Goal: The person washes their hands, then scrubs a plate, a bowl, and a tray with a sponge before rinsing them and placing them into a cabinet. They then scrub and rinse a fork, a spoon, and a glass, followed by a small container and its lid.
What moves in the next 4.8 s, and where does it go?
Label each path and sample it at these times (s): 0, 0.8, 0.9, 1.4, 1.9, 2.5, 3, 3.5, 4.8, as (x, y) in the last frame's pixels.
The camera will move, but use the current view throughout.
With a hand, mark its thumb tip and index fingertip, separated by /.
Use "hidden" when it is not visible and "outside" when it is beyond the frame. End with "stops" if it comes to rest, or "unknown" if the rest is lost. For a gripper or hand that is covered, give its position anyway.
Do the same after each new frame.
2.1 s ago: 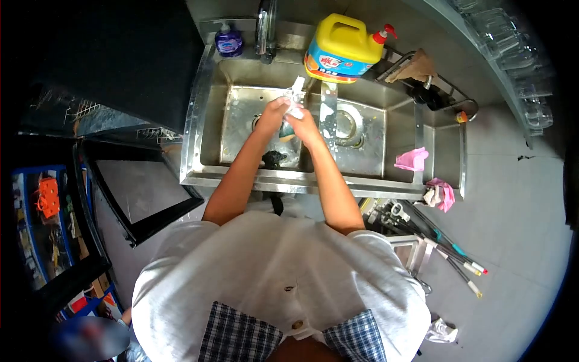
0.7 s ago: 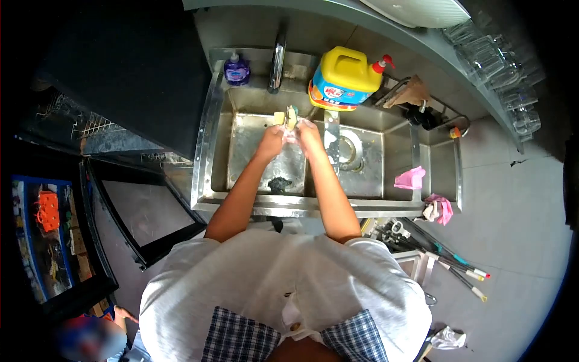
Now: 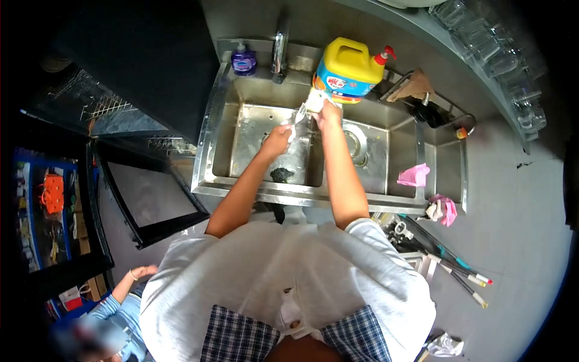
green and yellow sponge: (317, 100) (305, 125) (309, 129) (315, 135) (306, 129) (279, 144) (292, 157) (317, 145) hidden
metal fork: (298, 119) (295, 118) (294, 117) (304, 150) hidden hidden (274, 154) (300, 138) hidden
left hand: (291, 129)/(296, 130) (289, 131)/(294, 131) (289, 132)/(294, 132) (306, 148)/(311, 151) (301, 131)/(295, 133) (275, 139)/(277, 142) (264, 144)/(267, 141) (296, 131)/(291, 135) (263, 96)/(268, 100)
right hand: (323, 97)/(323, 93) (305, 126)/(302, 123) (310, 128)/(310, 124) (308, 140)/(308, 136) (304, 135)/(309, 126) (277, 152)/(280, 137) (290, 163)/(292, 156) (319, 149)/(317, 143) (276, 69)/(279, 60)

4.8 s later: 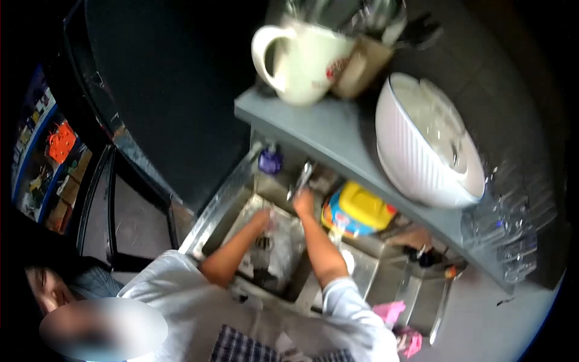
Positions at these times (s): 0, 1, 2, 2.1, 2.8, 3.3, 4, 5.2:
green and yellow sponge: hidden (299, 197) (318, 266) stops
metal fork: hidden (282, 215) (286, 234) (287, 234) (274, 223) (260, 222) (274, 224) (267, 212)
left hand: (273, 208)/(275, 213) (283, 211)/(288, 213) (277, 221)/(287, 231) (276, 220)/(288, 232) (272, 213)/(273, 214) (259, 217)/(265, 222) (269, 208)/(276, 211) (266, 199)/(265, 202)
right hand: (294, 188)/(300, 179) (294, 200)/(298, 199) (313, 276)/(323, 264) (314, 276)/(319, 264) (280, 234)/(278, 231) (276, 216)/(276, 221) (281, 233)/(275, 237) (277, 223)/(275, 229)

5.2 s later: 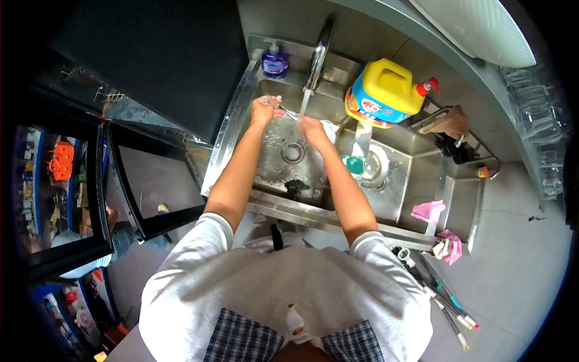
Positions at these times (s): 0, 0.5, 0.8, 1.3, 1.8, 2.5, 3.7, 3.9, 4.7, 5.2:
metal fork: (286, 110) (288, 115) (315, 120) (309, 117) (276, 124) hidden (325, 226) hidden hidden hidden
left hand: (281, 96)/(280, 100) (275, 107)/(278, 110) (304, 124)/(305, 122) (289, 118)/(287, 118) (249, 121)/(249, 128) (241, 149)/(239, 155) (225, 205)/(227, 204) (222, 197)/(224, 196) (200, 188)/(206, 188) (202, 211)/(207, 210)
right hand: (300, 119)/(300, 126) (303, 115)/(303, 124) (328, 112)/(326, 115) (335, 113)/(331, 111) (302, 121)/(299, 123) (305, 108)/(308, 112) (341, 223)/(337, 227) unknown

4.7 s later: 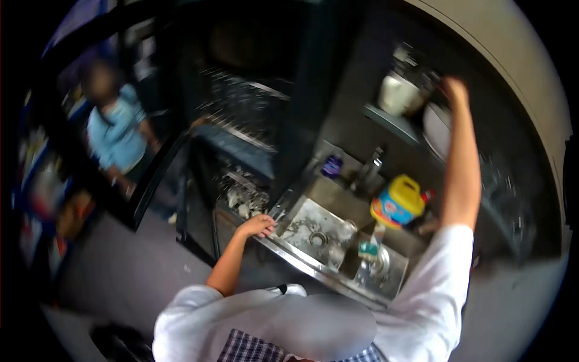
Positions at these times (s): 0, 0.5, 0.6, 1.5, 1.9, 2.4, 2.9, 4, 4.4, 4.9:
green and yellow sponge: (368, 250) (368, 250) (368, 250) (364, 252) (372, 265) (357, 285) (375, 261) (375, 216) (364, 216) (363, 223)
clear drinking glass: (346, 232) (346, 232) (346, 232) (346, 232) (346, 232) (347, 227) (354, 227) (359, 214) (360, 212) (363, 221)
left hand: (272, 222)/(274, 225) (259, 242)/(262, 244) (262, 247)/(264, 250) (299, 232)/(300, 235) (339, 233)/(337, 223) (353, 232)/(349, 223) (350, 216)/(355, 227) (360, 224)/(362, 214) (363, 218)/(365, 216) (366, 229)/(369, 211)
right hand: (439, 82)/(443, 89) (394, 237)/(391, 235) (377, 271)/(380, 269) (367, 248)/(372, 244) (385, 258)/(389, 258) (370, 279)/(377, 276) (387, 252)/(381, 252) (379, 213)/(384, 210) (374, 213)/(374, 206) (367, 218)/(363, 216)

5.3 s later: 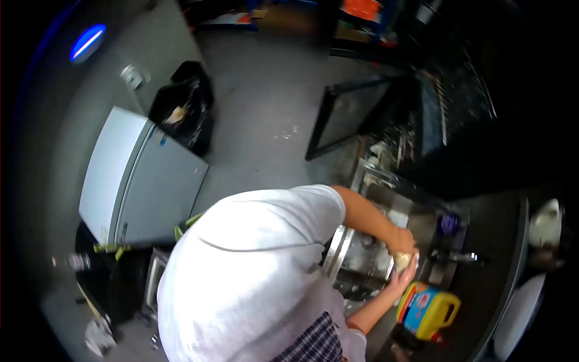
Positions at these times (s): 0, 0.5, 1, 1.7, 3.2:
green and yellow sponge: (403, 261) (406, 271) (399, 270) (399, 268) (422, 276)
clear drinking glass: (402, 256) (406, 268) (405, 270) (408, 263) (426, 259)
left hand: (391, 254)/(412, 251) (395, 268)/(417, 265) (397, 275)/(406, 275) (398, 257)/(418, 266) (434, 254)/(433, 256)
right hand: (417, 256)/(413, 248) (420, 267)/(415, 265) (413, 273)/(406, 270) (410, 274)/(408, 268) (419, 275)/(427, 276)

